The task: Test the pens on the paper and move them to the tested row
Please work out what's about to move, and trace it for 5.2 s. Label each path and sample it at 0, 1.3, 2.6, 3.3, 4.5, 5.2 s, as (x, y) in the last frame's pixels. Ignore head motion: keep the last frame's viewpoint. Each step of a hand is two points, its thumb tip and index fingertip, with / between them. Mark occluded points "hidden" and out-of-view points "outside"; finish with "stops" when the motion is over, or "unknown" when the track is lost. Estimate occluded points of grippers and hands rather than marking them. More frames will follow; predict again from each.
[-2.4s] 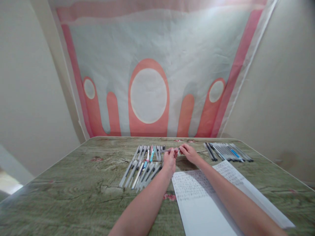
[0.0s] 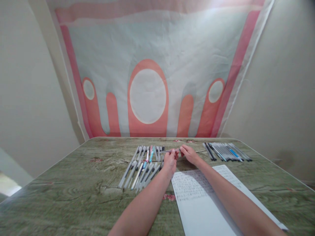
clear pen with black tip: (171, 151) (220, 171) (229, 184) (229, 185) (200, 151) (201, 152)
left hand: (174, 149)/(174, 150) (200, 177)/(204, 172) (200, 176)/(203, 173) (199, 176)/(203, 172) (201, 179)/(203, 175) (175, 153)/(175, 152)
right hand: (181, 148)/(182, 154) (210, 171)/(211, 172) (218, 184)/(221, 188) (218, 184)/(221, 187) (197, 147)/(196, 148) (196, 149)/(195, 151)

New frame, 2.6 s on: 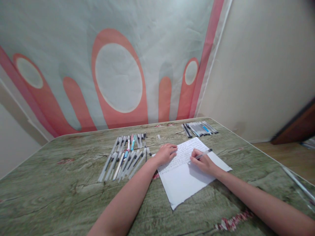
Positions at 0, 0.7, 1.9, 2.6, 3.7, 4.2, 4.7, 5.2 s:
clear pen with black tip: (200, 156) (200, 156) (178, 133) (178, 134) (173, 135) stops
left hand: (178, 155)/(180, 151) (177, 155)/(180, 151) (179, 157)/(180, 153) (156, 138)/(156, 138) (163, 140)/(161, 140) (160, 139)/(159, 138) stops
right hand: (192, 158)/(194, 160) (192, 158)/(194, 160) (175, 130)/(174, 131) (174, 132)/(174, 134) (173, 135)/(172, 136) (172, 135)/(170, 136) stops

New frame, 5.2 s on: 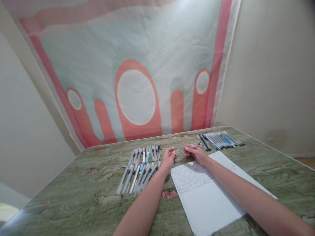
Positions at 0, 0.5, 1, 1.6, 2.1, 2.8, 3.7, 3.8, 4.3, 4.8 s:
clear pen with black tip: (186, 148) (186, 149) (186, 149) (194, 145) (184, 146) (178, 148) (174, 150) stops
left hand: (175, 153)/(175, 150) (176, 152)/(175, 150) (176, 154)/(175, 151) (174, 147)/(173, 146) (172, 144)/(172, 147) (170, 145)/(171, 148) (173, 147)/(168, 143) (177, 149)/(169, 142) (178, 149)/(169, 143) (176, 148)/(165, 142)
right hand: (187, 149)/(184, 149) (186, 149)/(184, 149) (186, 150)/(184, 150) (192, 143)/(189, 144) (191, 145)/(189, 145) (187, 148)/(185, 148) (181, 156)/(178, 155) stops

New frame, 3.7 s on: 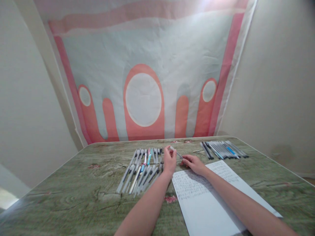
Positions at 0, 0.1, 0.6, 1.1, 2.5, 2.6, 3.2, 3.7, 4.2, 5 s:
white paper with handwriting: (213, 195) (213, 195) (213, 195) (213, 195) (213, 195) (213, 195) (213, 195) (219, 202) stops
left hand: (176, 151)/(171, 147) (180, 154)/(172, 146) (181, 154)/(173, 147) (179, 152)/(169, 145) (193, 174)/(184, 155) (190, 169)/(183, 155) (160, 179)/(161, 179) (200, 213)/(191, 195) (181, 190)/(178, 184) (161, 186)/(162, 180)
right hand: (184, 161)/(180, 160) (184, 160)/(180, 159) (185, 160)/(180, 160) (184, 159)/(182, 158) (192, 158)/(191, 156) (190, 160)/(189, 159) (192, 162)/(191, 162) (195, 160)/(195, 161) (174, 161)/(173, 160) (172, 164)/(170, 164)

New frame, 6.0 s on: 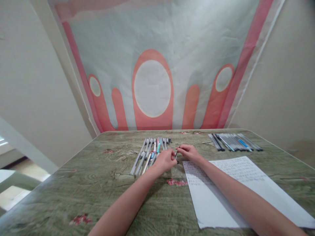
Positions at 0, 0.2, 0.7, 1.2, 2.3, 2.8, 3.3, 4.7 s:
clear pen barrel: hidden hidden (162, 163) (166, 145) (166, 147) (168, 149) (166, 143) (169, 146)
thin pen refill: (176, 155) (180, 151) (180, 153) (178, 148) (175, 151) hidden hidden hidden
small black pen tip: (177, 163) (177, 163) (177, 163) (177, 163) (177, 163) (177, 163) (177, 163) (179, 146)
left hand: (174, 160)/(176, 157) (172, 158)/(170, 158) (166, 168)/(167, 167) (164, 142)/(164, 145) (165, 144)/(164, 145) (167, 145)/(166, 148) (164, 145)/(164, 145) (166, 146)/(165, 147)
right hand: (179, 150)/(179, 154) (183, 146)/(182, 150) (186, 143)/(184, 146) (182, 148)/(179, 151) (180, 152)/(179, 154) (181, 153)/(184, 154) (182, 148)/(182, 152) (181, 148)/(179, 146)

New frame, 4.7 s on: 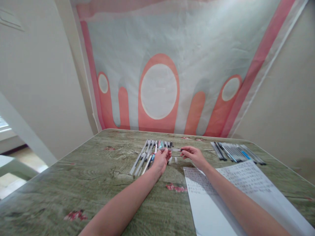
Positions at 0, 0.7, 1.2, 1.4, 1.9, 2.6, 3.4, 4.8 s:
white paper with handwriting: (233, 196) (233, 196) (233, 196) (233, 196) (233, 196) (233, 196) (233, 196) (238, 201)
clear pen barrel: (171, 149) (171, 150) (171, 150) (171, 150) (171, 150) (171, 150) (171, 151) (204, 140)
left hand: (168, 149)/(167, 150) (168, 149)/(167, 149) (169, 150)/(168, 149) (170, 150)/(168, 150) (169, 150)/(167, 150) (169, 150)/(167, 150) (169, 150)/(168, 150) (203, 206)/(204, 178)
right hand: (184, 152)/(181, 150) (183, 153)/(181, 151) (183, 152)/(182, 157) (184, 150)/(184, 160) (184, 152)/(183, 156) (183, 152)/(182, 155) (184, 152)/(184, 158) (201, 138)/(198, 139)

